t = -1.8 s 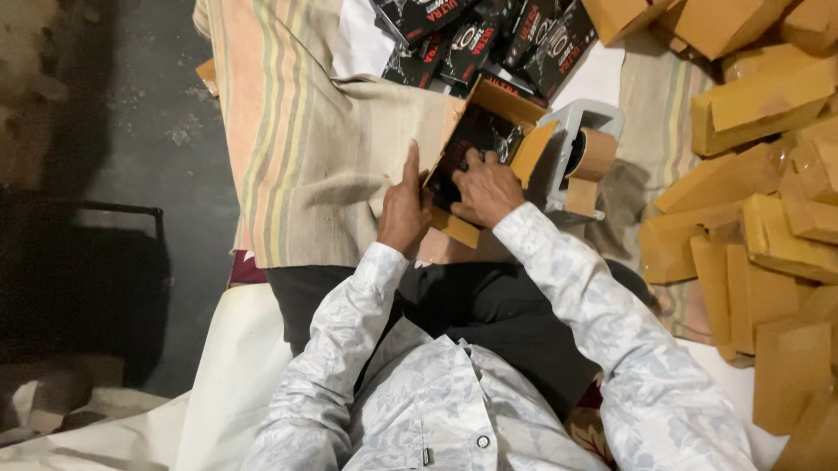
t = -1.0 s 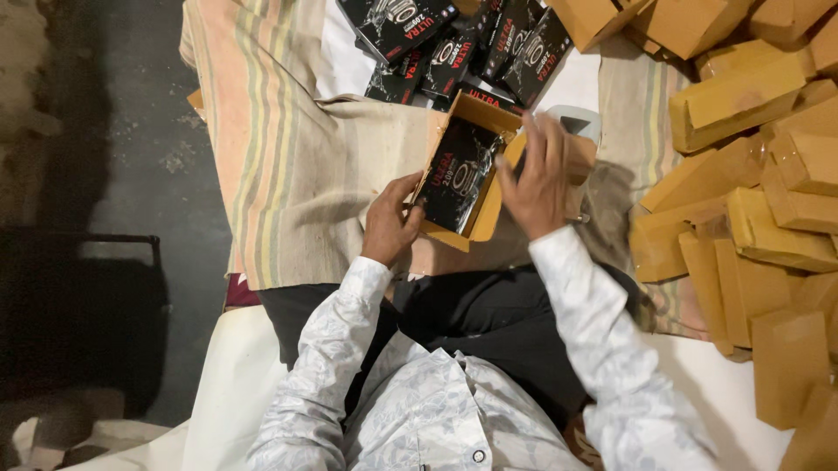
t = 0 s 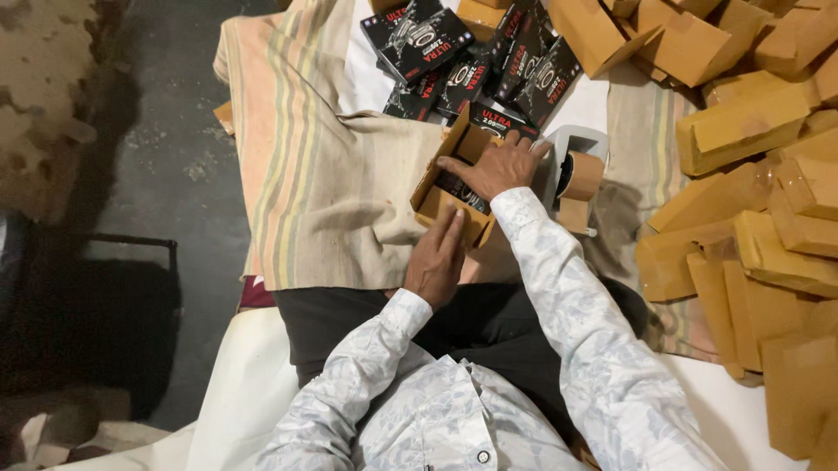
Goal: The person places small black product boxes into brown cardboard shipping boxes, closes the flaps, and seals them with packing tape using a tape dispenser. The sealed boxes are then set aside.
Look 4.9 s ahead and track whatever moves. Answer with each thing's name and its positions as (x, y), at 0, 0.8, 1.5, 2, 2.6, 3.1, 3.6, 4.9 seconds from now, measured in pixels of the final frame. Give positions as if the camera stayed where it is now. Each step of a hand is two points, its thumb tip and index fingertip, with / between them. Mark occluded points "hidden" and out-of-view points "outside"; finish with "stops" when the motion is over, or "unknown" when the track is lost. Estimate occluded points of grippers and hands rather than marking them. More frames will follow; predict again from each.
strip of brown packing tape: hidden hidden hidden hidden (568, 226) (568, 223) (574, 241) (523, 280)
left hand: (461, 241)/(462, 210) (445, 216)/(422, 185) (513, 233)/(502, 167) (503, 226)/(532, 184) (504, 214)/(540, 170) (497, 223)/(551, 189) (504, 225)/(554, 189) (504, 224)/(554, 193)
right hand: (439, 162)/(495, 148) (463, 217)/(468, 186) (540, 254)/(540, 238) (581, 222)/(597, 213) (577, 222)/(572, 228) (577, 214)/(573, 220) (579, 241)/(573, 253) (527, 282)/(528, 284)

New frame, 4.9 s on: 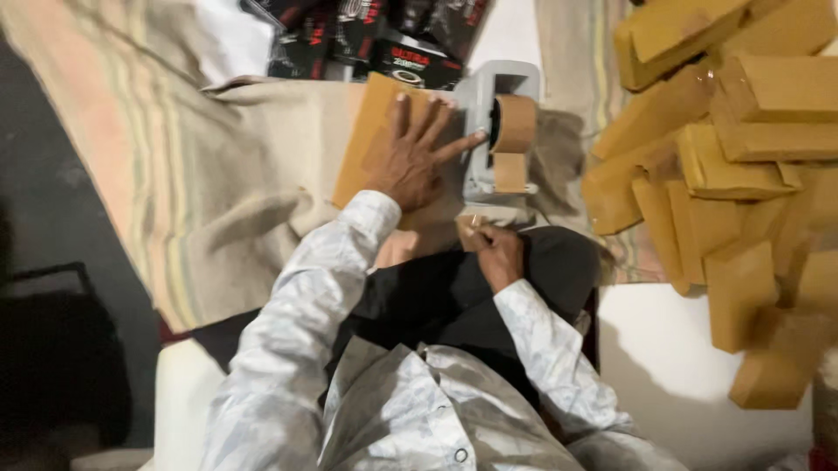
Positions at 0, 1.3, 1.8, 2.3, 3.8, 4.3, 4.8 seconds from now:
brown cardboard shipping box: (390, 147) (387, 161) (396, 161) (395, 164) (392, 160) (383, 158) (379, 157)
strip of brown packing tape: (469, 229) (398, 128) (390, 131) (390, 128) hidden hidden hidden
left hand: (433, 176)/(481, 129) (409, 195)/(321, 115) (368, 136)/(317, 108) (349, 113)/(324, 103) (332, 115)/(317, 105) (316, 110)/(306, 103) (451, 192)/(451, 130)
right hand: (473, 231)/(475, 231) (410, 112)/(410, 114) (409, 124)/(413, 120) (408, 119)/(404, 118) (359, 130)/(373, 73) (383, 242)/(381, 198) (516, 179)/(522, 171)

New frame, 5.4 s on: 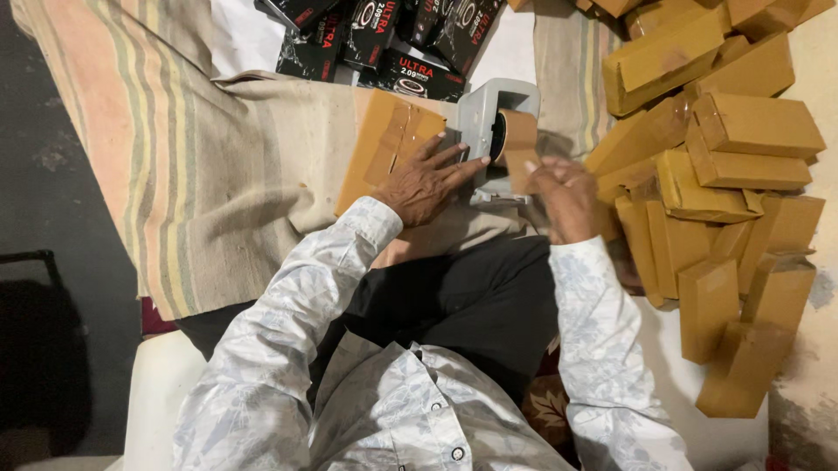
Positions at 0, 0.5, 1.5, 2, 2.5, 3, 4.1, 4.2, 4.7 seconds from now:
strip of brown packing tape: (521, 173) (506, 200) (413, 209) (388, 183) (399, 192) hidden hidden hidden hidden
left hand: (452, 193)/(483, 157) (452, 201)/(483, 155) (337, 117)/(334, 87) (317, 134)/(312, 102) (395, 145)/(353, 105) (389, 140)/(357, 107) (409, 233)/(351, 147) (408, 234)/(349, 148) (412, 230)/(335, 148)
right hand: (528, 175)/(526, 184) (509, 205)/(507, 214) (427, 203)/(422, 208) (407, 178)/(399, 186) (411, 186)/(404, 192) (470, 221)/(455, 221) (408, 198)/(431, 192) (399, 188)/(422, 170) (360, 90)/(387, 49)

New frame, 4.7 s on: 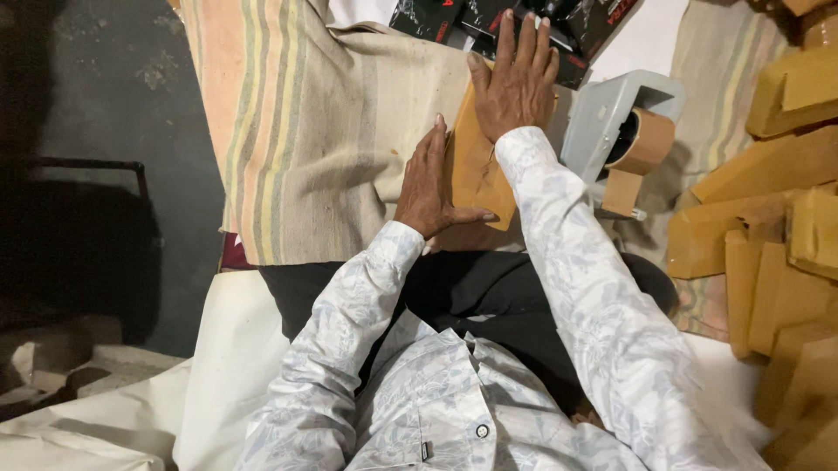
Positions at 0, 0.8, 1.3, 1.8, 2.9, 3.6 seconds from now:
brown cardboard shipping box: (495, 150) (496, 159) (495, 155) (500, 161) (500, 171) (469, 164)
left hand: (491, 223)/(434, 121) (491, 221)/(439, 122) (485, 228)/(437, 127) (476, 237)/(450, 141) (565, 160)/(566, 94) (510, 198)/(495, 117)
right hand: (474, 62)/(513, 20) (478, 172)/(512, 73) (456, 133)/(506, 81) (452, 110)/(502, 58) (469, 245)/(486, 211) (477, 246)/(479, 235)

